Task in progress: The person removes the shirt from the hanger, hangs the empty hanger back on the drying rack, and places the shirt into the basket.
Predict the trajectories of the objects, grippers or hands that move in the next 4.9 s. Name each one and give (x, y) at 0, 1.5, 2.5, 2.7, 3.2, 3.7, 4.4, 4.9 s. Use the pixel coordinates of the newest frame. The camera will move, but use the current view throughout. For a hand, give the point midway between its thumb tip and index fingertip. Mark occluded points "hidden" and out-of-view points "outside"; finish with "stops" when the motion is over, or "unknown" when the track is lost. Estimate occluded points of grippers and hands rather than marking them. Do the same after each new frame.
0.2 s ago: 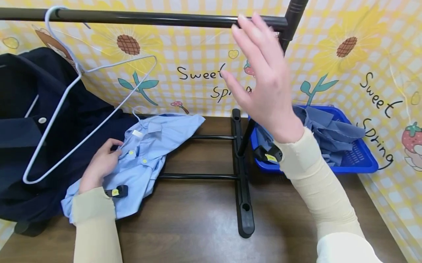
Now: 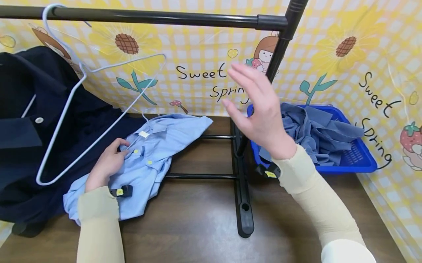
light blue collared shirt: (144, 161) (217, 177) (207, 184) (208, 184) (207, 185) (209, 185) (212, 184) (213, 183)
light blue wire hanger: (149, 131) (216, 141) (234, 151) (235, 151) (234, 150) (232, 150) (237, 150) (238, 149)
left hand: (123, 146) (167, 143) (187, 148) (188, 149) (186, 150) (187, 150) (193, 154) (190, 154)
right hand: (218, 88) (272, 166) (239, 151) (238, 152) (237, 152) (236, 150) (237, 145) (240, 144)

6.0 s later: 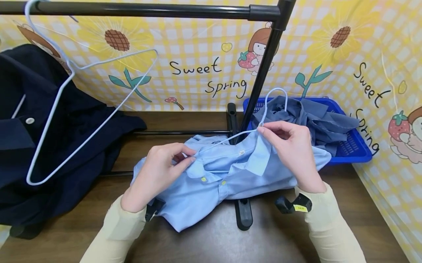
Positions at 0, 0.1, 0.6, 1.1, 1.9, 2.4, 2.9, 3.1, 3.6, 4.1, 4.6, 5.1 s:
light blue collared shirt: (223, 175) (223, 175) (222, 176) (220, 176) (220, 176) (215, 177) (208, 183) (206, 184) (204, 184) (203, 183) stops
light blue wire hanger: (256, 136) (256, 136) (262, 136) (256, 139) (259, 137) (252, 136) (220, 144) (213, 146) (193, 146) (163, 143) (139, 143) (144, 144)
left hand: (188, 157) (188, 157) (178, 157) (191, 155) (172, 155) (168, 137) (202, 141) (204, 139) (189, 129) (162, 122) (136, 119) (138, 120)
right hand: (253, 128) (254, 128) (260, 128) (256, 129) (258, 128) (252, 127) (220, 133) (212, 136) (210, 141) (215, 143) (219, 143) (225, 143)

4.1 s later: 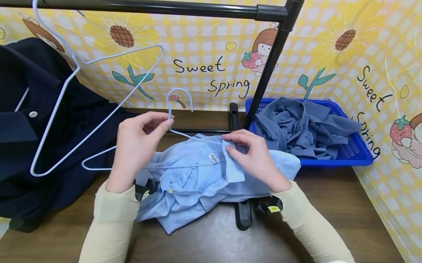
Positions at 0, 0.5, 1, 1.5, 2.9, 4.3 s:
light blue wire hanger: (166, 140) (142, 140) (147, 141) (139, 145) (87, 144) (73, 129)
left hand: (165, 119) (140, 115) (141, 117) (133, 123) (75, 128) (56, 113)
right hand: (217, 142) (221, 142) (227, 142) (228, 122) (209, 7) (210, 7)

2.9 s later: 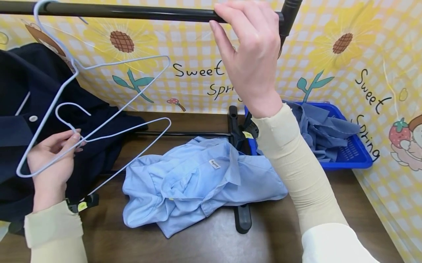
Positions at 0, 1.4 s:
light blue wire hanger: (87, 148) (73, 133)
left hand: (75, 132) (57, 117)

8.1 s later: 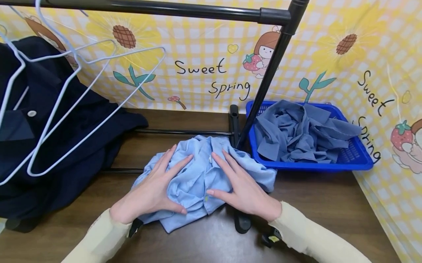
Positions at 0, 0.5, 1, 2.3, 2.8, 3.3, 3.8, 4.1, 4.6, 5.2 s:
light blue collared shirt: (200, 181) (196, 172) (194, 169) (200, 166) (215, 139) (320, 92) (323, 114) (311, 130) (309, 130) (296, 133)
left hand: (183, 182) (183, 168) (182, 167) (181, 160) (191, 137) (284, 113) (298, 115) (292, 132) (294, 130) (285, 146)
right hand: (205, 171) (202, 157) (200, 153) (200, 153) (218, 135) unknown

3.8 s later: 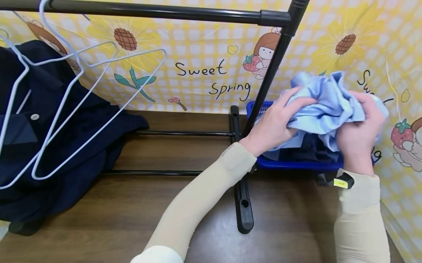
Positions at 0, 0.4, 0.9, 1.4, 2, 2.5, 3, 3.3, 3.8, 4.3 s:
light blue collared shirt: (323, 113) (311, 129) (309, 129) (296, 132) stops
left hand: (299, 115) (292, 131) (294, 130) (286, 145) (286, 145) (287, 160) (278, 143) (261, 129) (223, 110) (189, 99)
right hand: (334, 96) (313, 119) (329, 119) (298, 132) (299, 134) (302, 132) (308, 111) (302, 102) (289, 98) (272, 78)

